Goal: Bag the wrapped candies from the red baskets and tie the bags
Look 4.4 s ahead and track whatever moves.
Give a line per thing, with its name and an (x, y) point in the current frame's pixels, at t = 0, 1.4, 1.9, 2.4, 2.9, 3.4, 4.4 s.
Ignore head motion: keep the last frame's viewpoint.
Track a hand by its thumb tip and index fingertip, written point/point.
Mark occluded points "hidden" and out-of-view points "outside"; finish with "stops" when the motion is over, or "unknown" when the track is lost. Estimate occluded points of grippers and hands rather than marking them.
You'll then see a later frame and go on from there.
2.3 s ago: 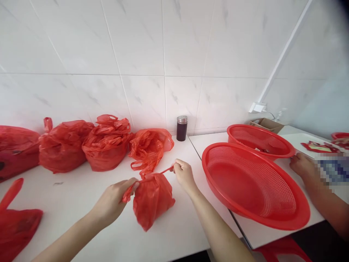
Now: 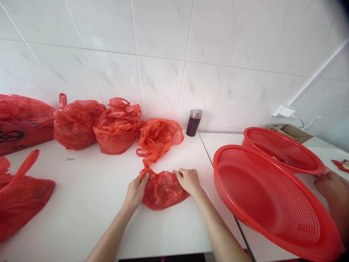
small red plastic bag: (163, 190) (122, 189) (27, 215) (34, 222) (6, 224) (1, 217) (1, 217)
small red plastic bag: hidden hidden (146, 162) (146, 162) (146, 162) (146, 162) (168, 171)
left hand: (147, 173)/(149, 182) (131, 168)/(128, 167) (18, 202)/(14, 195) (39, 191)/(41, 186) (72, 206)/(77, 191) (80, 202)/(86, 183) (161, 176)/(163, 180)
right hand: (175, 170)/(180, 179) (165, 182)/(166, 186) (162, 189)/(164, 194) (162, 190)/(163, 194) (161, 190)/(162, 195) (160, 188)/(158, 187) (264, 234)/(253, 221)

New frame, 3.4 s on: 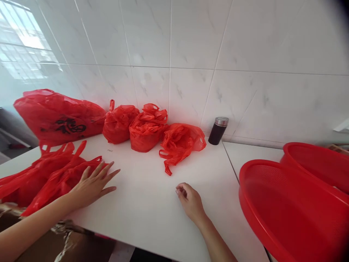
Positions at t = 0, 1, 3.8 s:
small red plastic bag: (168, 162) (188, 175) hidden
red perforated plastic basket: (319, 164) (319, 164) (215, 182)
left hand: (115, 185)/(120, 171) (181, 178)/(182, 183) unknown
right hand: (179, 190)/(177, 189) outside/(295, 259) (272, 233)/(277, 227)

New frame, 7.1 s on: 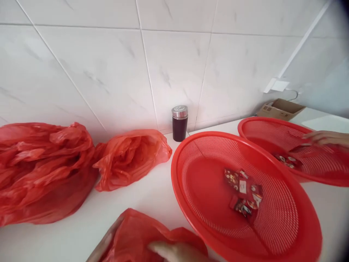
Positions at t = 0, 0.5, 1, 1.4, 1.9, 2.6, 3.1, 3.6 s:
small red plastic bag: (147, 239) (148, 257) (158, 261) outside outside outside outside outside
handful of wrapped candies: (244, 192) (244, 192) (241, 192) (238, 192) (246, 192) outside outside outside
right hand: outside/(150, 252) outside/(162, 219) unknown

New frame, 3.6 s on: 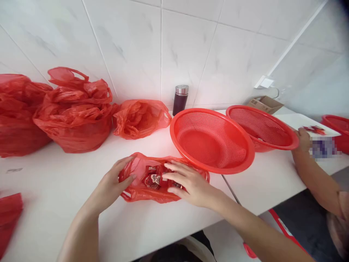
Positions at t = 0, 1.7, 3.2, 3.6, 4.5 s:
small red plastic bag: (159, 180) (121, 169) (125, 199) (130, 171) (120, 194)
right hand: (170, 189)/(163, 177) (164, 84)/(160, 77) (139, 145)/(147, 154) (179, 120)/(180, 132) (136, 178)/(131, 162)

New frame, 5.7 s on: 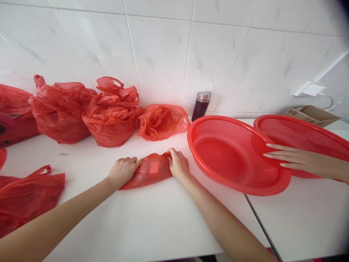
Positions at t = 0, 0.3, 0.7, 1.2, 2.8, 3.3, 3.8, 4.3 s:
small red plastic bag: (149, 172) (148, 172) (145, 174) (149, 178) (38, 213) (61, 192) stops
small red plastic bag: hidden hidden hidden hidden (151, 132) (166, 136) (204, 198) (199, 190)
red bag stuffed with spare bags: (162, 122) (162, 122) (162, 122) (162, 122) (162, 122) (168, 121) (170, 117) (168, 121)
left hand: (132, 165)/(139, 165) (134, 164)/(141, 163) (133, 165)/(146, 159) (120, 166)/(127, 178) (84, 185)/(88, 173) (161, 142)/(165, 125) (172, 133)/(174, 123) (184, 184)/(193, 170)
right hand: (170, 158)/(166, 154) (172, 160)/(161, 152) (166, 172)/(149, 165) (182, 149)/(178, 146) (155, 139)/(153, 135) (171, 143)/(170, 142) (215, 164)/(215, 162) (182, 216)/(169, 210)

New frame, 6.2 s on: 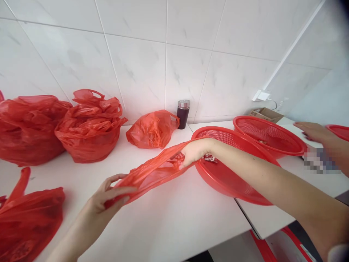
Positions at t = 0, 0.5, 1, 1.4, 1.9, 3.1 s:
small red plastic bag: (153, 175) (152, 188) (172, 207) (175, 195) (180, 187) (175, 188)
handful of wrapped candies: (209, 156) (209, 156) (204, 151) (206, 140) (202, 121) (185, 186)
left hand: (126, 196)/(130, 188) (122, 181)/(123, 163) (142, 177)/(147, 171) (145, 175)/(149, 169) (151, 176)/(149, 164) (154, 181)/(151, 164)
right hand: (184, 171)/(172, 164) (204, 130)/(196, 128) (198, 158)/(200, 146) (200, 140)/(202, 137) (196, 127)/(193, 118) (194, 192)/(178, 180)

